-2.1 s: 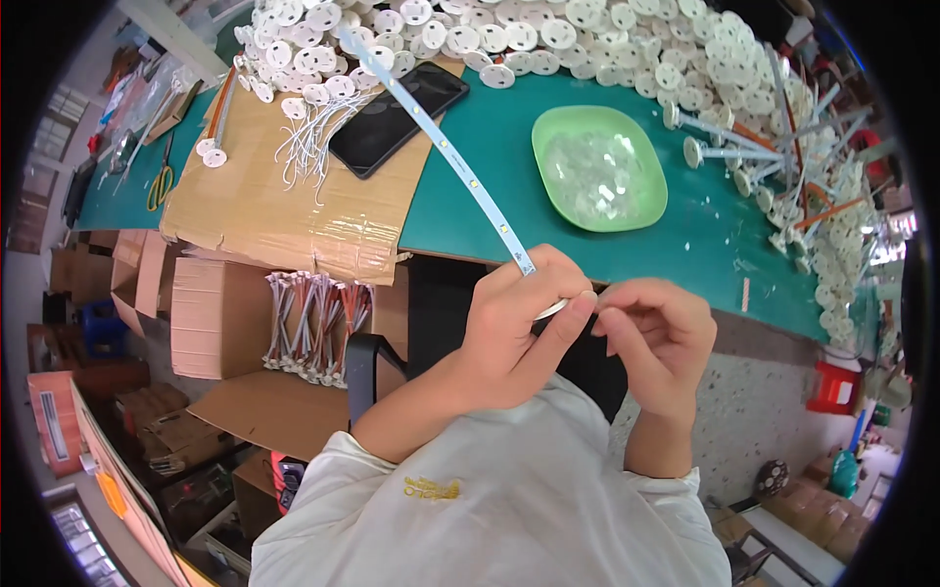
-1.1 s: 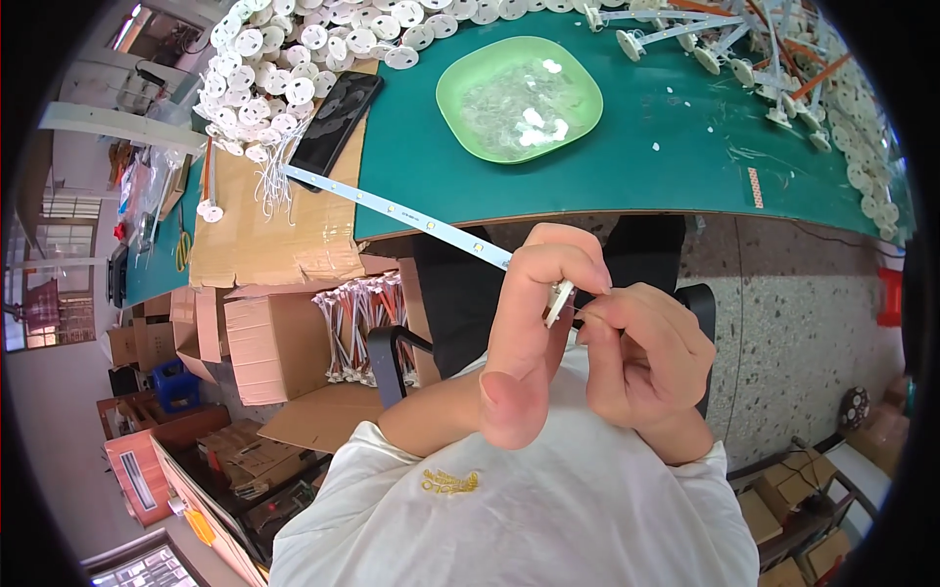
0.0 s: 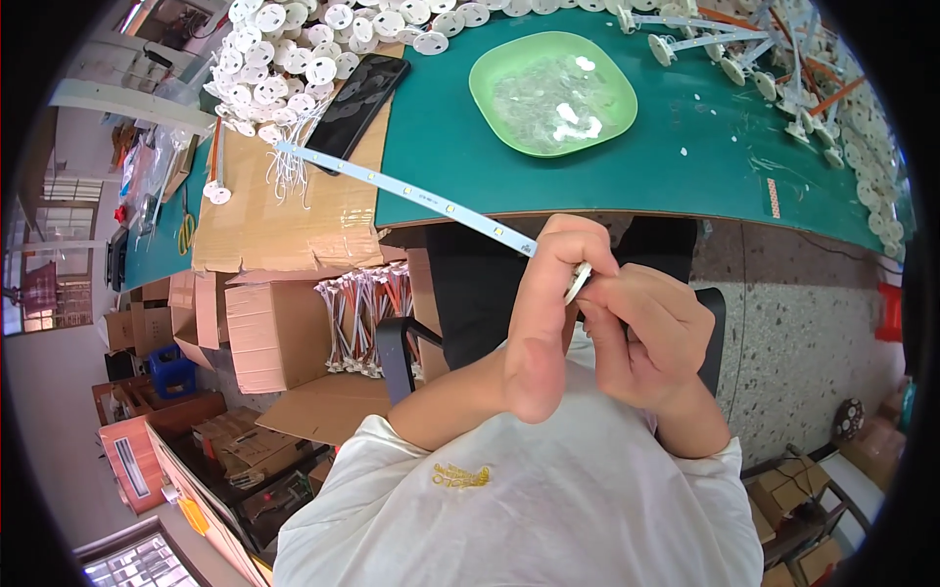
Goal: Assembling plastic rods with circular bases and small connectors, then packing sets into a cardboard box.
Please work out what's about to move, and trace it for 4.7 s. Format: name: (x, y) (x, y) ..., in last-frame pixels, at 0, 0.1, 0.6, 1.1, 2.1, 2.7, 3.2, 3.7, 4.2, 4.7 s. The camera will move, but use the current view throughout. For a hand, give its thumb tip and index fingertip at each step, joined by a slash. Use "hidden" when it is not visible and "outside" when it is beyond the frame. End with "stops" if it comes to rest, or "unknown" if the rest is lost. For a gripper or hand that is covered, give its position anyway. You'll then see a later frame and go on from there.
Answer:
LED strip rod with round white base: (436, 205) (431, 215) (395, 254) (402, 248) (199, 159) stops
LED strip rod with round white base: (834, 98) (834, 98) (834, 98) (834, 98) (834, 98) (834, 98) (834, 98) (837, 83) hidden (565, 76)
left hand: (536, 355)/(609, 258) (510, 346)/(600, 255) (462, 385)/(560, 275) (477, 366)/(570, 257) (198, 172)/(198, 175) (143, 125)/(151, 114) unknown
right hand: (593, 294)/(592, 290) (588, 292)/(587, 288) (574, 302)/(563, 287) (581, 290)/(580, 284) (635, 193)/(632, 192) (747, 243)/(748, 237) (767, 232)/(767, 225) (834, 115)/(837, 100) unknown

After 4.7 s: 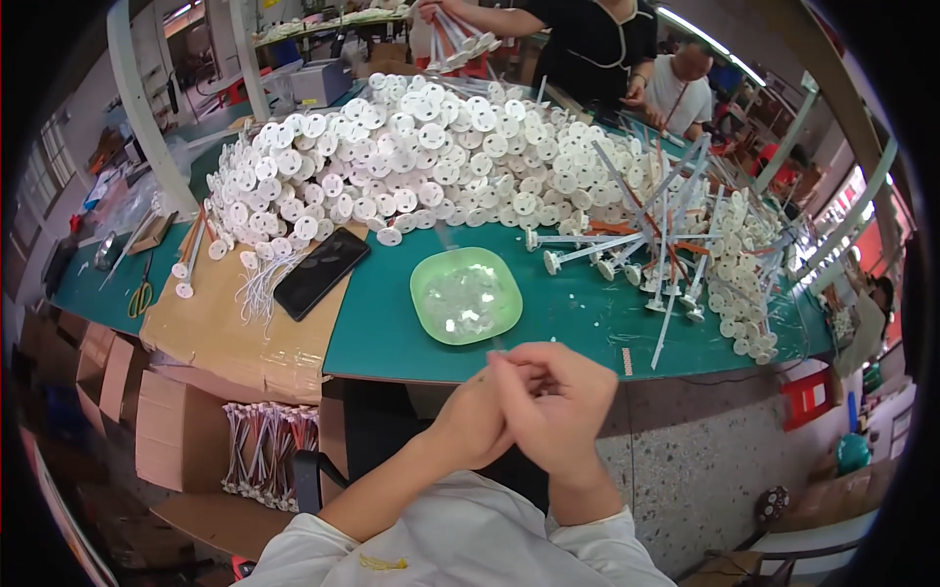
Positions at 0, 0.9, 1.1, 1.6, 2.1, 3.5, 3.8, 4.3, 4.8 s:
LED strip rod with round white base: (473, 301) (451, 295) (441, 312) (376, 292) (337, 257) (345, 341) (343, 359) (360, 404) (340, 420)
left hand: (531, 418)/(539, 372) (455, 444)/(496, 421) (448, 444)/(490, 422) (406, 411)/(443, 369) (393, 321)/(400, 289) (352, 405)/(407, 342) (341, 427)/(402, 360) (402, 457)/(423, 386) (427, 476)/(426, 408)
right hand: (508, 360)/(521, 355) (480, 440)/(473, 439) (474, 439)/(467, 437) (458, 396)/(459, 387) (483, 331)/(473, 321) (449, 425)/(460, 414) (454, 448)/(456, 435) (478, 442)/(476, 438) (455, 448)/(456, 439)

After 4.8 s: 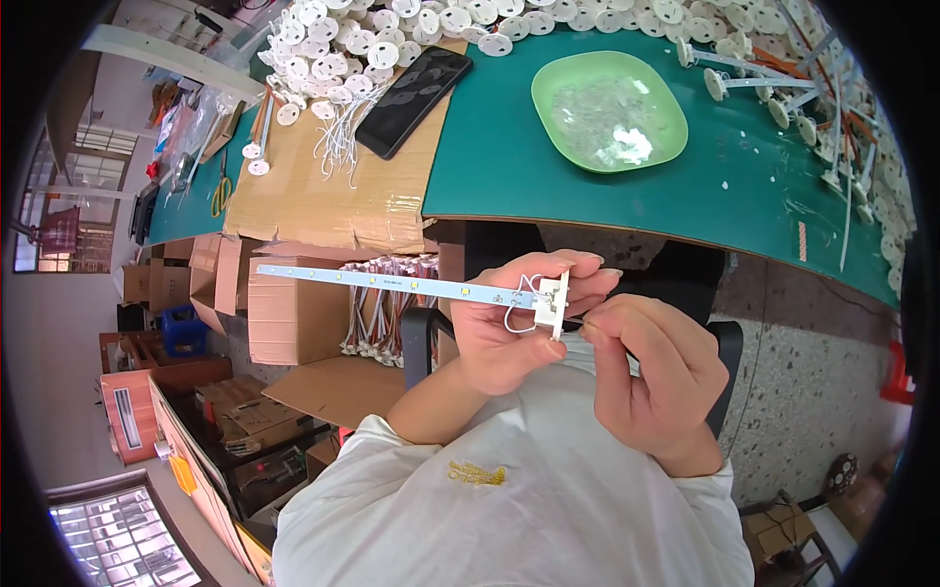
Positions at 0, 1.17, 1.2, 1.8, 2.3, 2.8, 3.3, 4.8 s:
LED strip rod with round white base: (419, 286) (420, 324) (420, 324) (371, 259) (260, 101) (267, 113) stops
left hand: (551, 371)/(560, 261) (565, 429)/(576, 309) (563, 432)/(576, 313) (538, 339)/(539, 254) (265, 148)/(255, 162) (346, 135)/(332, 115) (431, 148)/(435, 144) (568, 331)/(606, 371)
right hand: (597, 327)/(601, 316) (575, 359)/(580, 357) (573, 362)/(578, 359) (538, 306)/(539, 292) (706, 250)/(729, 274) unknown

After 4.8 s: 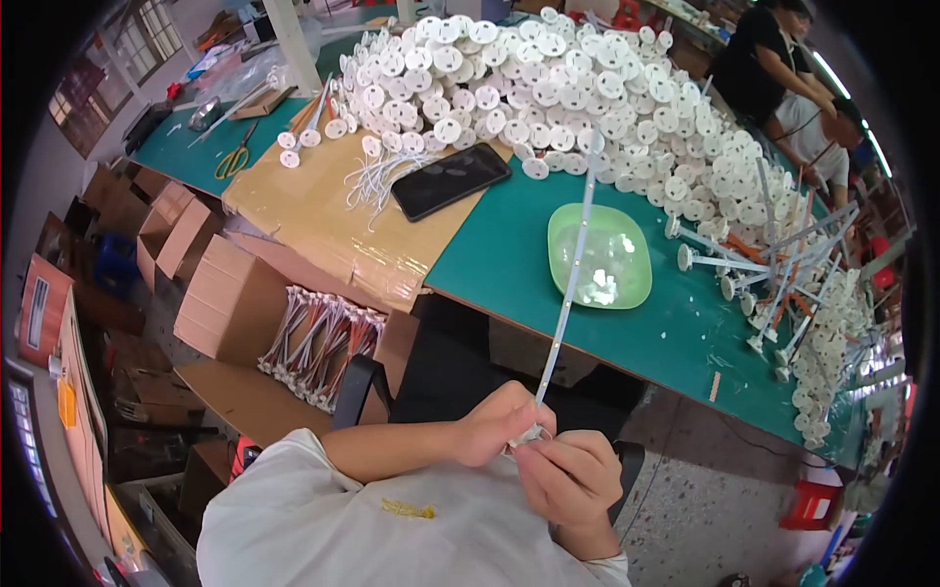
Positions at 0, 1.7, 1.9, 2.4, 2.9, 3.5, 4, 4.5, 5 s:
LED strip rod with round white base: (566, 301) (532, 297) (493, 271) (520, 301) (438, 321) (423, 307) (450, 324) (440, 298) (442, 293)
left hand: (530, 406)/(537, 449) (478, 385)/(514, 451) (516, 406)/(540, 397) (502, 455)/(538, 432) (506, 418)/(533, 395) (507, 380)/(529, 355) (541, 431)/(553, 382) (525, 413)/(530, 387) (525, 410)/(530, 389)
right hand: (519, 456)/(525, 453) (510, 448)/(507, 445) (531, 429)/(531, 415) (553, 446)/(555, 442) (566, 396)/(589, 371) (583, 360)/(594, 343) (543, 415)/(552, 411) (532, 417)/(535, 418) (536, 414)/(538, 407)

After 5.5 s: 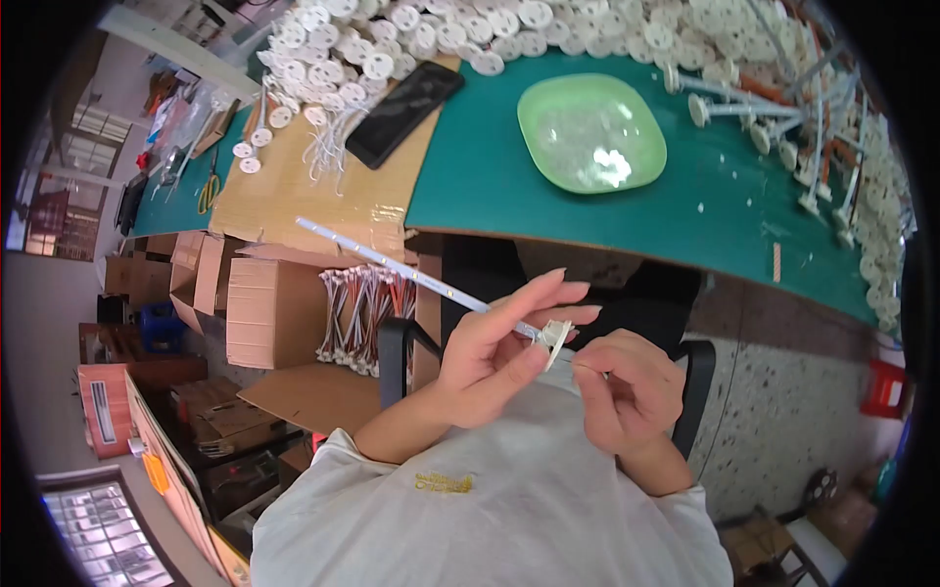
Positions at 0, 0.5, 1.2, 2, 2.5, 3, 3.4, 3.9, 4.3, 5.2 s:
LED strip rod with round white base: (426, 282) (463, 297) (454, 315) (384, 309) (377, 278) (211, 146) (269, 101) (257, 119) stops
LED strip rod with round white base: (839, 107) (839, 107) (839, 107) (839, 107) (839, 107) (839, 107) (839, 107) (839, 107) (793, 70) (559, 181)
left hand: (542, 352)/(559, 269) (536, 355)/(564, 326) (518, 364)/(546, 327) (545, 352)/(554, 306) (494, 358)/(511, 289) (260, 170)/(261, 165) (271, 120)/(269, 108) (440, 155)/(430, 133) (447, 160)/(443, 155) (634, 353)/(648, 338)
right hand: (588, 357)/(592, 352) (569, 365)/(582, 364) (552, 366)/(561, 364) (571, 326)/(570, 315) (536, 332)/(522, 318) (714, 208)/(715, 200) (706, 212)/(707, 205) (730, 194)/(732, 202) (803, 150)/(808, 160) (697, 308)/(724, 261)

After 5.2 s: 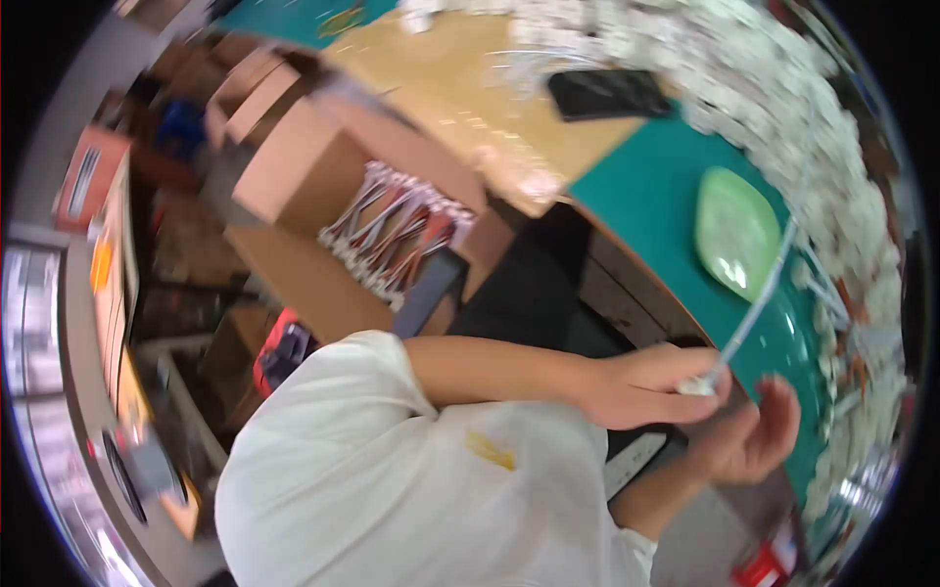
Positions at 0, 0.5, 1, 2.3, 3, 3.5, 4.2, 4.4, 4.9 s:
LED strip rod with round white base: (771, 279) (736, 236) (745, 228) (651, 86) (694, 178) (750, 235) (740, 254) (747, 272) (755, 274)
left hand: (706, 412)/(707, 405) (702, 382)/(686, 380) (733, 319)/(714, 316) (656, 166)/(657, 167) (672, 220)/(758, 247) (714, 280)/(774, 316) (674, 287)/(737, 314) (669, 315)/(724, 320) (666, 323)/(717, 329)
right hand: (747, 402)/(776, 381) (699, 381)/(716, 372) (735, 322)/(751, 304) (744, 249)/(738, 235) (677, 341)/(712, 346) (687, 383)/(713, 387) (677, 396)/(691, 393) (682, 380)/(694, 381) (678, 370)/(690, 373)

